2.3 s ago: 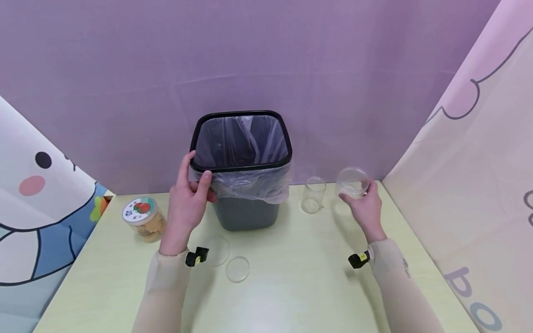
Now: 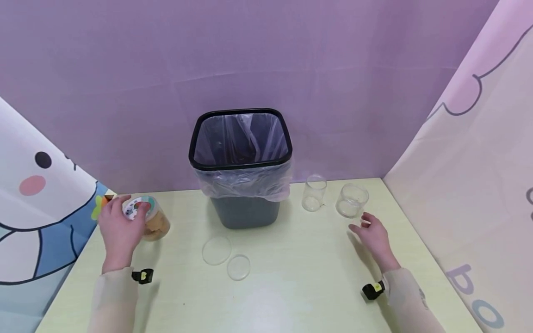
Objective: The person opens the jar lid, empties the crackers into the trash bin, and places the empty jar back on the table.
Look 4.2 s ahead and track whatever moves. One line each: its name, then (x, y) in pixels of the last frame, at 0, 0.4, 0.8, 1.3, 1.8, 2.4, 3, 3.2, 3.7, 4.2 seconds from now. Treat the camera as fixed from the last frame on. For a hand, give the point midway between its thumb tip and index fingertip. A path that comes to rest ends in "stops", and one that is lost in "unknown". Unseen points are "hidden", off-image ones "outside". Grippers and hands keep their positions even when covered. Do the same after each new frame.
clear plastic cracker jar: (152, 221) (152, 221) (153, 224) (168, 228) (194, 239) (245, 251) (270, 258) stops
jar lid with tomato label: (139, 207) (141, 208) (141, 211) (156, 215) (185, 226) (240, 238) (270, 249) stops
bunch of orange crackers: (156, 226) (156, 226) (158, 230) (173, 234) (200, 247) (249, 260) hidden hidden hidden hidden
left hand: (134, 201) (137, 208) (140, 211) (156, 215) (186, 229) (242, 242) (272, 252) stops
right hand: (357, 219) (345, 226) (337, 232) (329, 234) (315, 237) (286, 251) (273, 254) stops

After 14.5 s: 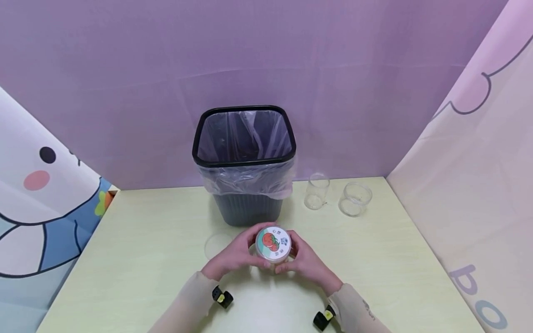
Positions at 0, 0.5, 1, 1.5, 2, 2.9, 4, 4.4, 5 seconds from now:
jar lid with tomato label: (272, 243) (272, 243) (272, 241) (266, 238) (236, 230) (193, 226) (195, 233) stops
left hand: (272, 243) (271, 244) (271, 243) (263, 239) (232, 233) (188, 226) (185, 223) (184, 209) (195, 173)

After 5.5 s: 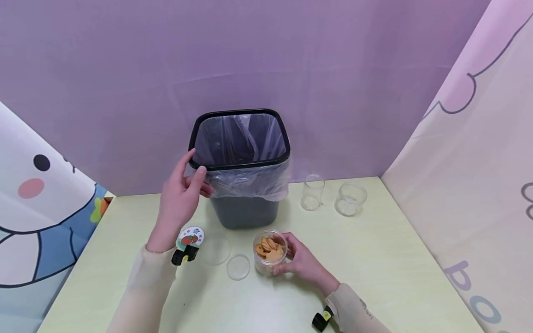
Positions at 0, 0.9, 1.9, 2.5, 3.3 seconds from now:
clear plastic cracker jar: (269, 253) (268, 253) (301, 215) (316, 181) (307, 136)
bunch of orange crackers: (269, 249) (268, 250) (301, 215) (316, 181) (312, 139)
right hand: (271, 254) (266, 254) (300, 215) (314, 182) (306, 137)

